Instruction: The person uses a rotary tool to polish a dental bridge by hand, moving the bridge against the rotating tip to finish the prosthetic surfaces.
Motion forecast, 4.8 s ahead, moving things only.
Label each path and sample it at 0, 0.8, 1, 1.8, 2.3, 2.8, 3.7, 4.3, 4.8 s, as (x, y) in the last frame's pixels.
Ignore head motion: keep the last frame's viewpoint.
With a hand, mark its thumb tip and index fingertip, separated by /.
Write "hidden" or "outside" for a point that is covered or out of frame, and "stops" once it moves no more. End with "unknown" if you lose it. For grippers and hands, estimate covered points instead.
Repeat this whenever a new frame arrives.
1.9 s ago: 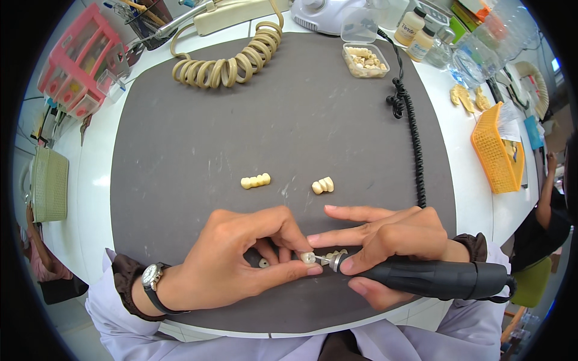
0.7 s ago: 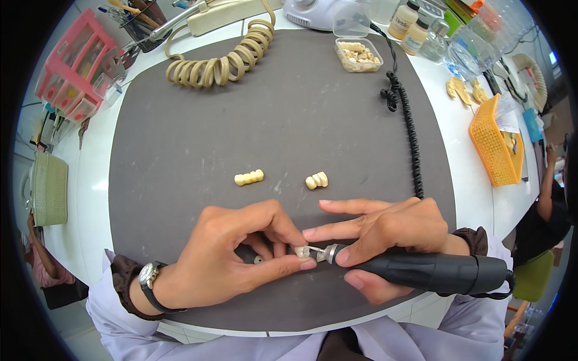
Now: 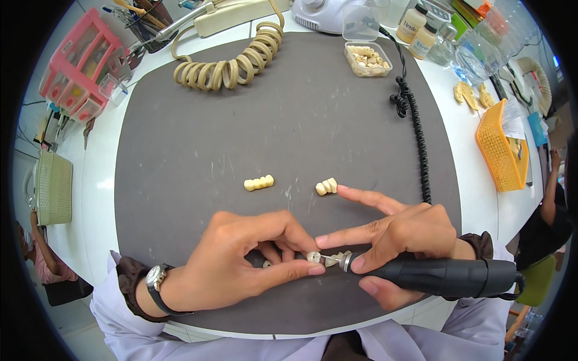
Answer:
right hand: (353, 284)/(368, 272) (350, 284)/(360, 279) (350, 286)/(361, 279) (351, 286)/(360, 282) (351, 285)/(360, 280) (351, 282)/(361, 276) (351, 284)/(359, 279) stops

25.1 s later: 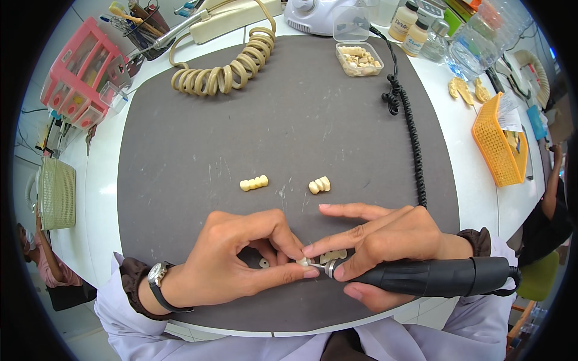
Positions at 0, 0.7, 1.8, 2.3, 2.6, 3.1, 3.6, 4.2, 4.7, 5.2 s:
black rotary handpiece: (421, 277) (419, 280) (421, 283) (421, 281) (420, 282) (419, 282) (420, 273) (430, 246) stops
single ivory dental crown: (305, 262) (305, 262) (302, 262) (301, 261) (300, 261) (301, 260) (299, 248) (294, 235) (271, 216) (271, 216)
left hand: (304, 271)/(288, 257) (309, 270)/(292, 258) (310, 269)/(301, 251) (311, 270)/(302, 250) (310, 270)/(301, 249) (310, 269)/(301, 250) (305, 259)/(292, 243) (299, 247)/(286, 231) (280, 227)/(288, 213) (259, 266)/(264, 256)
right hand: (346, 286)/(352, 280) (342, 289)/(347, 284) (342, 285)/(345, 285) (342, 283)/(345, 285) (342, 284)/(345, 285) (342, 283)/(346, 282) (345, 273)/(352, 265) (365, 246)/(375, 217) (368, 237)/(376, 210) (370, 228)/(377, 205)

